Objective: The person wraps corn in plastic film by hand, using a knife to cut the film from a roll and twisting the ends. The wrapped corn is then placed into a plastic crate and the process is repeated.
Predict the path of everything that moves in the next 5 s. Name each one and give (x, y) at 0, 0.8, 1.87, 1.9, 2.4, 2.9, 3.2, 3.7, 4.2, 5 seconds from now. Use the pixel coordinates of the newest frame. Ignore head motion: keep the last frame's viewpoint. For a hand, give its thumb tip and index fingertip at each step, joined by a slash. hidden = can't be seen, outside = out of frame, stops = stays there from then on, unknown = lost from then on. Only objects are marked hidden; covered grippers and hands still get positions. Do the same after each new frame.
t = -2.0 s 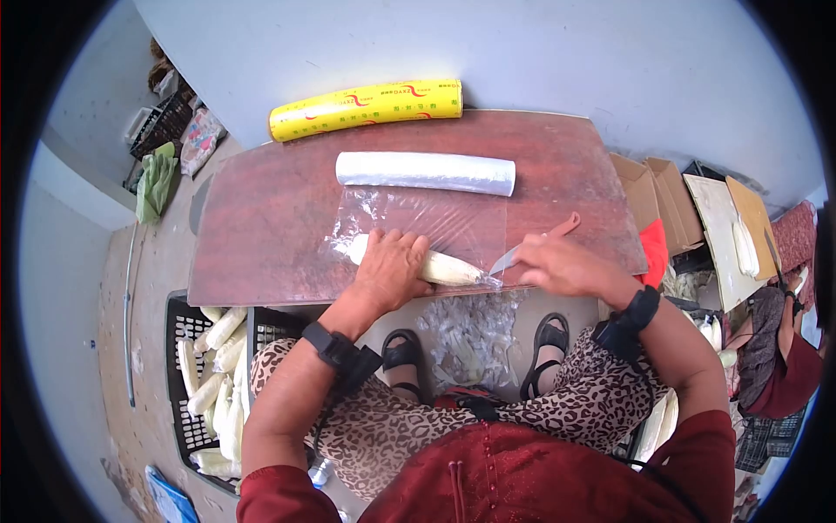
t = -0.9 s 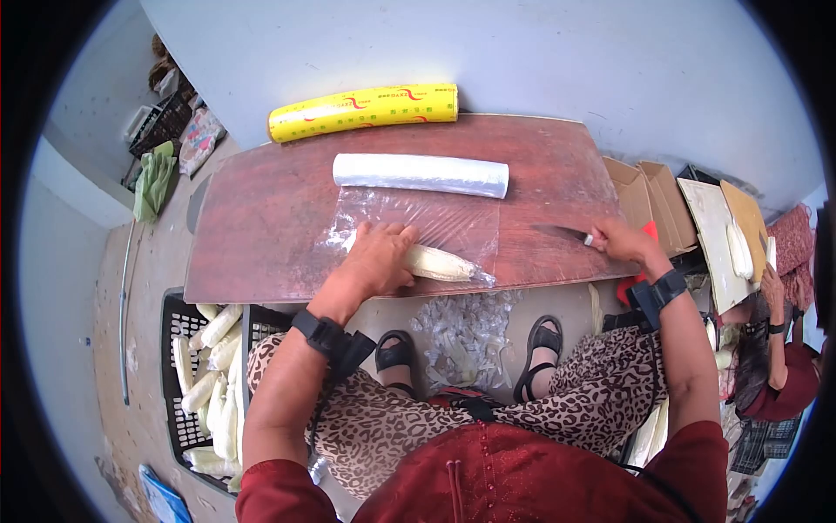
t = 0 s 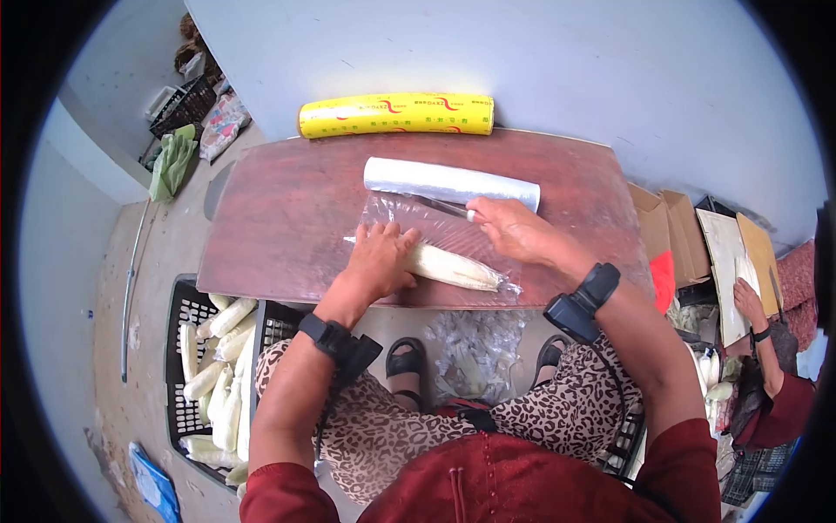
pale ear of corn: (428, 261) (428, 261) (434, 262) (435, 262) (433, 261) (441, 255) (440, 255) (444, 255) (435, 268) (428, 274)
knife with reddish handle: (469, 214) (411, 224) (485, 239) (492, 241) (588, 273) (591, 249) (584, 244) (592, 245) stops
left hand: (407, 280)/(412, 237) (400, 281)/(407, 238) (401, 280)/(409, 243) (401, 280)/(409, 243) (399, 280)/(406, 237) (424, 282)/(435, 236) (427, 274)/(437, 237) (428, 271)/(440, 240) (418, 282)/(429, 249) (422, 299)/(417, 257)
right hand: (482, 222)/(473, 212) (434, 233)/(426, 229) (504, 250)/(492, 238) (509, 251)/(496, 238) (604, 282)/(593, 270) (601, 260)/(603, 253) (587, 247)/(588, 229) (487, 199)/(493, 168) (488, 212)/(488, 176) (487, 211)/(487, 179)

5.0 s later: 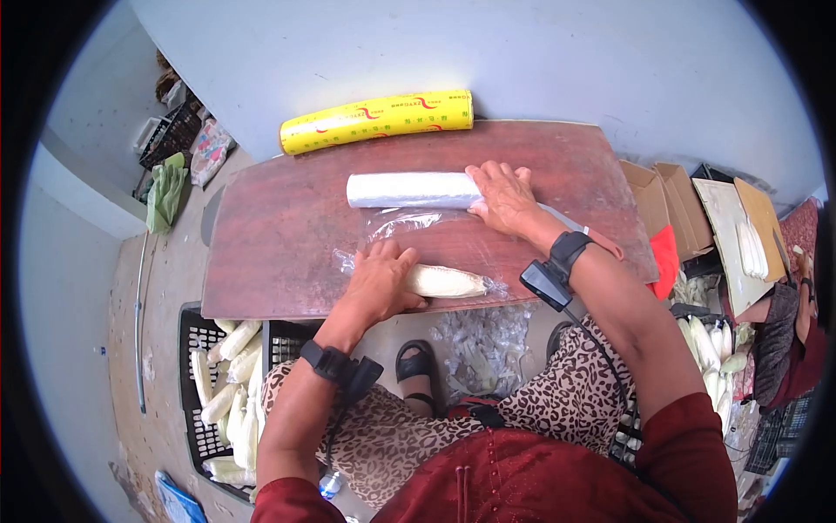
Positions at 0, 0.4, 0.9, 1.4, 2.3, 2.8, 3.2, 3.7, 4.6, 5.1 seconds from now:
pale ear of corn: (422, 278) (422, 275) (420, 272) (421, 285) (425, 282) (433, 276) (430, 275) (436, 273) (437, 275) (444, 267)
left hand: (418, 303)/(410, 263) (422, 295)/(411, 262) (421, 296)/(403, 258) (410, 315)/(405, 277) (406, 306)/(404, 273) (407, 295)/(409, 262) (404, 297)/(403, 267) (406, 292)/(412, 260) (408, 288)/(417, 257) (420, 302)/(414, 268)
right hand: (476, 208)/(472, 175) (475, 210)/(470, 177) (477, 212)/(470, 177) (479, 213)/(470, 177) (486, 241)/(474, 210) (509, 243)/(509, 230) (529, 225)/(529, 219) (509, 235)/(507, 238) (514, 256)/(500, 241) (530, 203)/(520, 222)

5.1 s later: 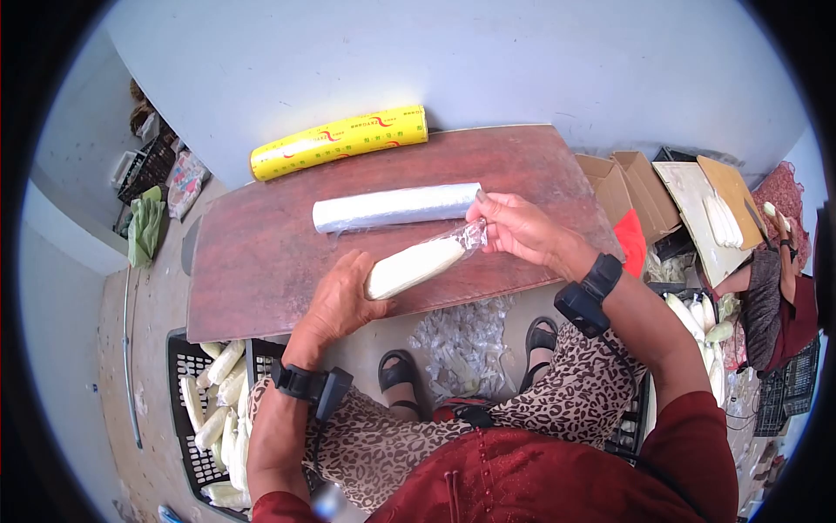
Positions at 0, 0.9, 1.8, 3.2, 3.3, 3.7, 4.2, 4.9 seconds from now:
left hand: (385, 303)/(377, 272) (397, 317)/(389, 286) (400, 325)/(398, 295) (400, 323)/(402, 298) (403, 322)/(405, 298) (404, 321)/(404, 297) (407, 322)/(408, 298) (401, 323)/(406, 306)
right hand: (477, 198)/(471, 218) (480, 200)/(480, 204) (471, 205)/(466, 209) (481, 206)/(484, 225) (474, 214)/(480, 235) (489, 204)/(491, 213) (473, 220)/(471, 222) (488, 257)/(460, 213)

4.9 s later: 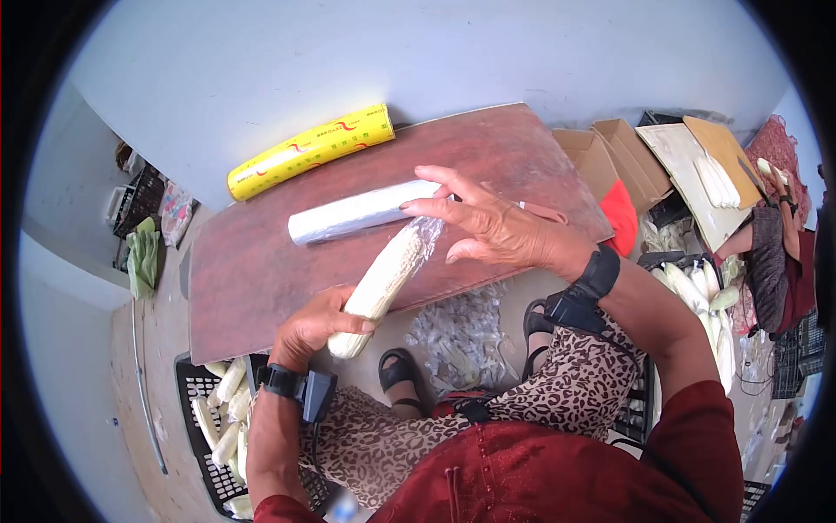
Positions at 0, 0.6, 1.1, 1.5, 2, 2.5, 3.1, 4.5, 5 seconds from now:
pale ear of corn: (379, 288) (394, 279) (406, 249) (427, 246) (436, 247) (445, 249) (467, 235) (463, 247) (450, 258)
left hand: (374, 328)/(382, 309) (393, 320)/(383, 291) (417, 297)/(401, 259) (431, 289)/(409, 257) (434, 292)/(432, 260) (438, 303)/(439, 263) (463, 264)/(459, 245) (461, 249)/(456, 235) (463, 252)/(457, 234)
right hand: (453, 251)/(411, 211) (445, 223)/(447, 224) (444, 172)/(445, 182) (462, 174)/(467, 179) (486, 187)/(477, 183) (494, 174)/(486, 178) (481, 108)/(477, 122) (454, 140)/(456, 152) (439, 156)/(442, 162)

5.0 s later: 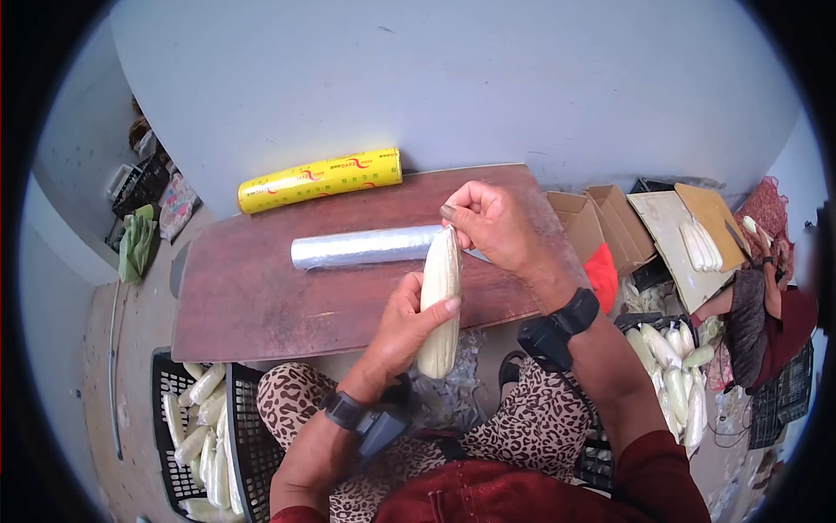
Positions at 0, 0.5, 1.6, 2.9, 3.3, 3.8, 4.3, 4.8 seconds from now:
pale ear of corn: (440, 301) (435, 307) (449, 310) (430, 314) (429, 305) (436, 307) (425, 302) (434, 307)
left hand: (453, 297)/(449, 281) (448, 292)/(448, 284) (463, 293)/(467, 288) (457, 315)/(437, 295) (427, 292)/(434, 289) (457, 310)/(449, 285) (441, 291)/(443, 268) (441, 302)/(463, 274)
right hand: (444, 210)/(445, 216) (439, 215)/(436, 217) (457, 221)/(452, 218) (438, 235)/(444, 241) (431, 224)/(435, 231) (434, 225)/(440, 224) (423, 213)/(425, 203) (441, 219)/(439, 222)

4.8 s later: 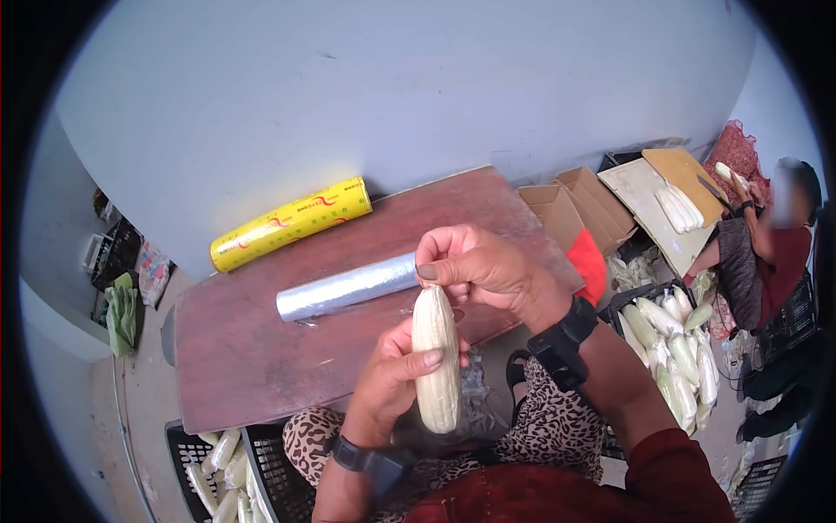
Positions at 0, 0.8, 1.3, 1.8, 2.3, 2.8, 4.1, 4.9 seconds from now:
pale ear of corn: (436, 358) (452, 345) (455, 340) (429, 344) (328, 300) (305, 292) (409, 400) (413, 406)
left hand: (442, 355)/(458, 315) (448, 315)/(412, 261) (453, 295)/(411, 246) (420, 306)/(377, 249) (259, 256)/(271, 243) (247, 274)/(248, 261) (366, 315)/(429, 320) (374, 325)/(430, 318)
right hand: (425, 268)/(423, 269) (418, 273)/(412, 271) (426, 253)/(417, 261) (398, 274)/(395, 281) (384, 354)/(370, 304) (367, 312)/(360, 291) (408, 320)/(401, 321) (446, 292)/(411, 263)

